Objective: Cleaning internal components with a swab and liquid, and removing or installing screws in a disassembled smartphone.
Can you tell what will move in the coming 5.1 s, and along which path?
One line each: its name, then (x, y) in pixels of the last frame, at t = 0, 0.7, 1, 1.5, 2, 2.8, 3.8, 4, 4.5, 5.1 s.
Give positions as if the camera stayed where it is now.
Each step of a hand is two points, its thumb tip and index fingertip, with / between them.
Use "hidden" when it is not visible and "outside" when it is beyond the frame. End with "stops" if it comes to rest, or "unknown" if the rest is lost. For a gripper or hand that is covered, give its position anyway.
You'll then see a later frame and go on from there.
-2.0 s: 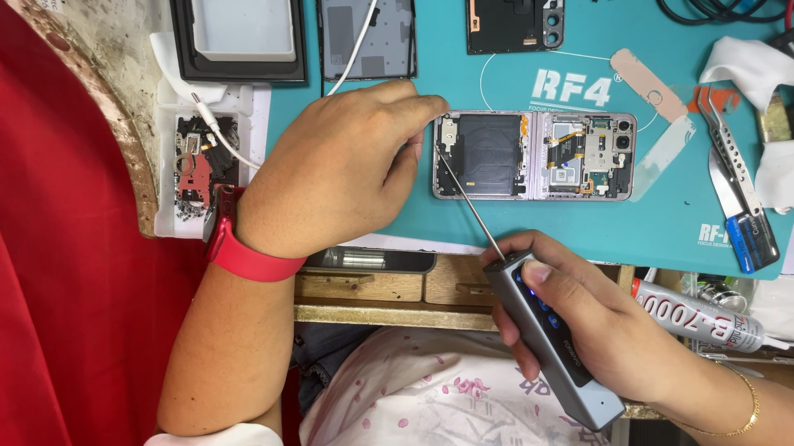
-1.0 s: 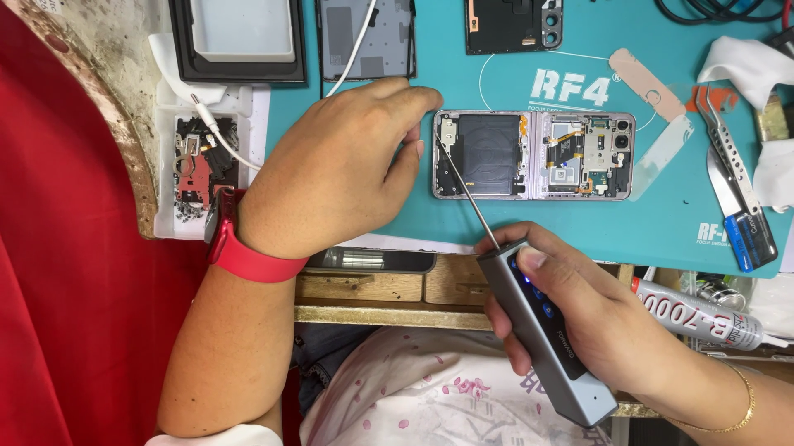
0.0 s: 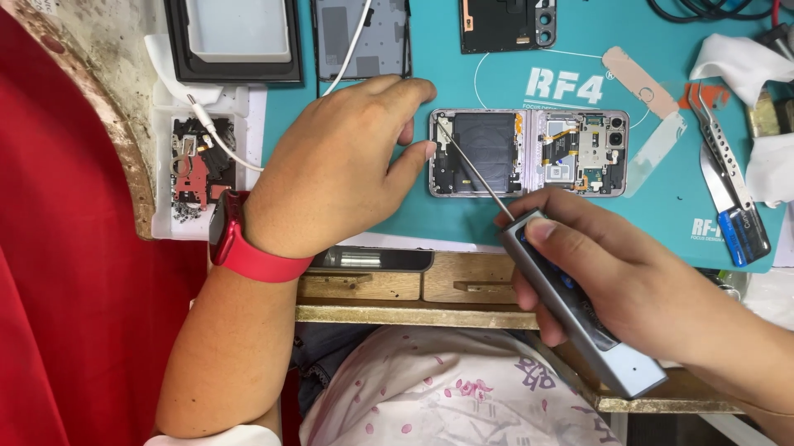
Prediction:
grey electric rotary tool with long metal bit: (578, 304) (622, 153) (624, 134) (614, 132) (615, 140) (654, 284) (686, 305) (718, 288) (608, 390) (611, 390)
left hand: (424, 148)/(421, 118) (423, 150)/(420, 116) (423, 151)/(419, 117) (422, 151)/(419, 115) (422, 152)/(419, 118) (419, 118)/(429, 100) (428, 150)/(408, 174) (403, 156)/(344, 200) (296, 400)/(282, 339) (471, 221)/(511, 190)
right hand: (534, 221)/(496, 233) (592, 171)/(589, 111) (597, 143)/(589, 87) (586, 140)/(578, 87) (584, 152)/(575, 95) (624, 225)/(590, 191) (666, 284)/(610, 249) (721, 239)/(654, 195) (621, 348)/(558, 337) (623, 346)/(557, 328)

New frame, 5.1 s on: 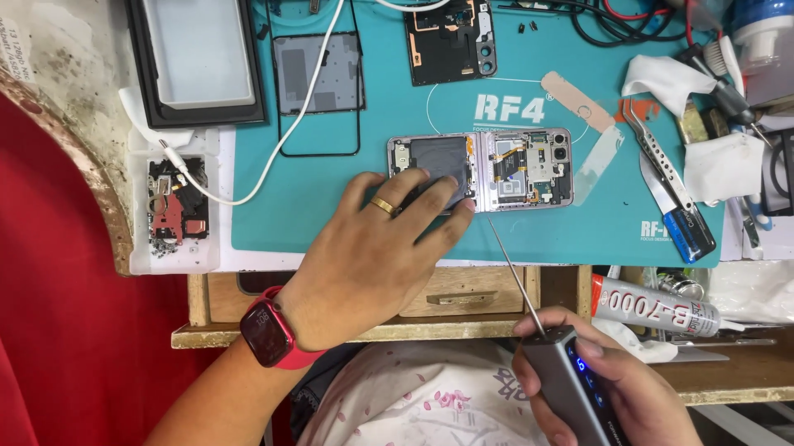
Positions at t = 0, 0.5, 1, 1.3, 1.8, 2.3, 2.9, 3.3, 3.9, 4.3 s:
grey electric rotary tool with long metal bit: (573, 389) (571, 387) (567, 385) (566, 384) (561, 384) (555, 382) (551, 379) (547, 378) (543, 374) (545, 370)
right hand: (581, 346)/(522, 333) (573, 338)/(519, 330) (567, 331)/(514, 325) (567, 329)/(514, 323) (562, 330)/(509, 323) (555, 323)/(502, 316) (553, 320)/(504, 308) (551, 319)/(503, 306) (548, 313)/(501, 301) (547, 305)/(501, 295)

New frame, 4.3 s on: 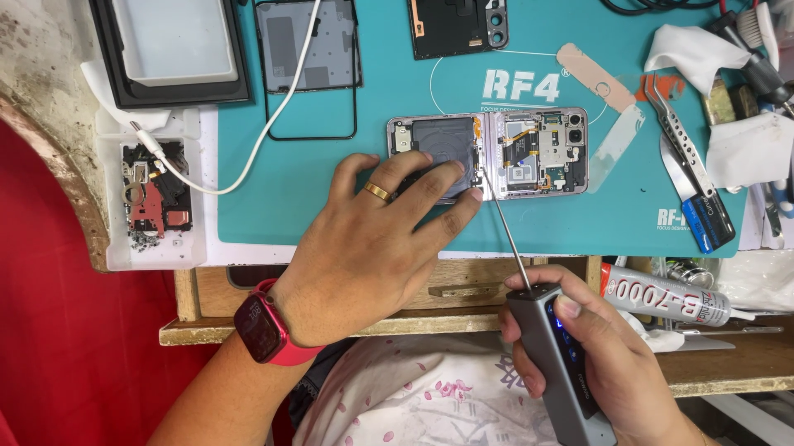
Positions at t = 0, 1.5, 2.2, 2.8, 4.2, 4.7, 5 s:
grey electric rotary tool with long metal bit: (556, 368) (558, 359) (557, 357) (555, 352) (620, 400) outside outside
left hand: (434, 238)/(471, 197) (437, 240)/(471, 197) (437, 239)/(473, 195) (434, 237)/(472, 194) (451, 285)/(463, 273) (424, 411)/(414, 430) (317, 395)/(316, 395)
right hand: (559, 300)/(508, 287) (559, 293)/(508, 278) (559, 290)/(508, 275) (557, 285)/(507, 271) (600, 381)/(548, 354) outside/(555, 424) outside/(566, 409)

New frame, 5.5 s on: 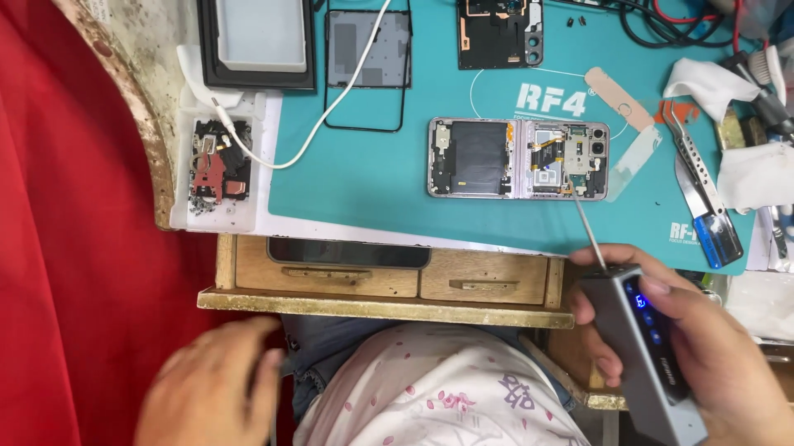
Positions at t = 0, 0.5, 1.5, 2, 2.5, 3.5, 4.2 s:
grey electric rotary tool with long metal bit: (645, 353) (602, 338) (584, 341) (572, 338) (571, 332) (573, 326) (576, 324)
left hand: (273, 358)/(273, 334) (500, 207)/(513, 157) (492, 209)/(514, 154) stops
right hand: (639, 281)/(574, 265) (588, 260)/(536, 257) (574, 268)/(527, 260) (570, 264)/(522, 256) (570, 258)/(522, 251) (570, 251)/(524, 246) (570, 249)/(525, 242)

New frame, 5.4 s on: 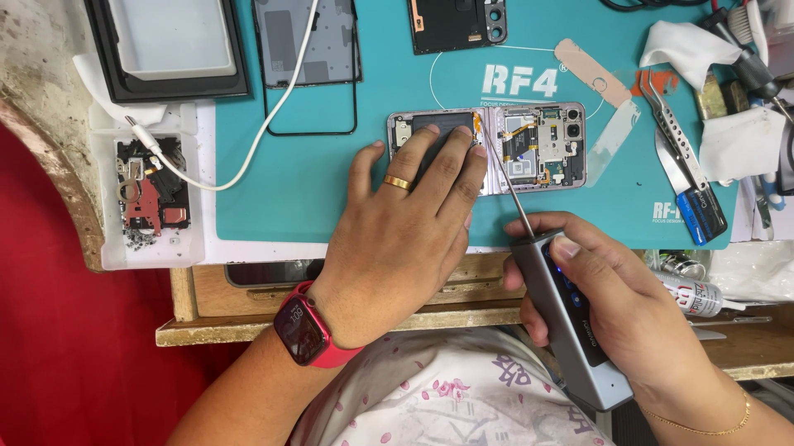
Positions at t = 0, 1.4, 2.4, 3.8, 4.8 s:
grey electric rotary tool with long metal bit: (571, 318) (624, 182) (587, 150) (555, 132) (510, 138)
left hand: (464, 214)/(481, 150) (458, 211)/(474, 156) (455, 211)/(473, 156) (450, 211)/(466, 163) (452, 213)/(465, 166)
right hand: (553, 242)/(507, 233) (617, 182)/(593, 142) (613, 159)/(585, 118) (582, 152)/(576, 98) (545, 149)/(540, 87)

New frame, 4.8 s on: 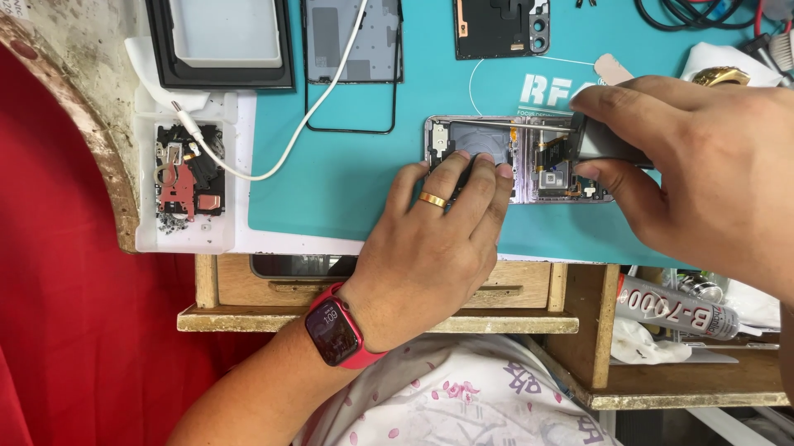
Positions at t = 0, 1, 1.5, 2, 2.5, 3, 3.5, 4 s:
grey electric rotary tool with long metal bit: (618, 142) outside outside outside outside stops
curved metal tweezers: (711, 150) (711, 150) (711, 150) (711, 150) (711, 150) (727, 119) (579, 120) (561, 108)
left hand: (488, 216)/(504, 170) (510, 389)/(490, 409) (442, 407)/(414, 414) (402, 403)/(384, 411) (323, 391)/(301, 399) outside/(367, 426) (498, 251)/(493, 174) (498, 242)/(491, 167)
right hand: (584, 158)/(584, 96) outside/(625, 373) (793, 411)/(759, 340) (698, 364)/(693, 314) (712, 319)/(722, 284) (746, 125)/(751, 101) (573, 122)/(559, 114) (548, 110)/(539, 109)

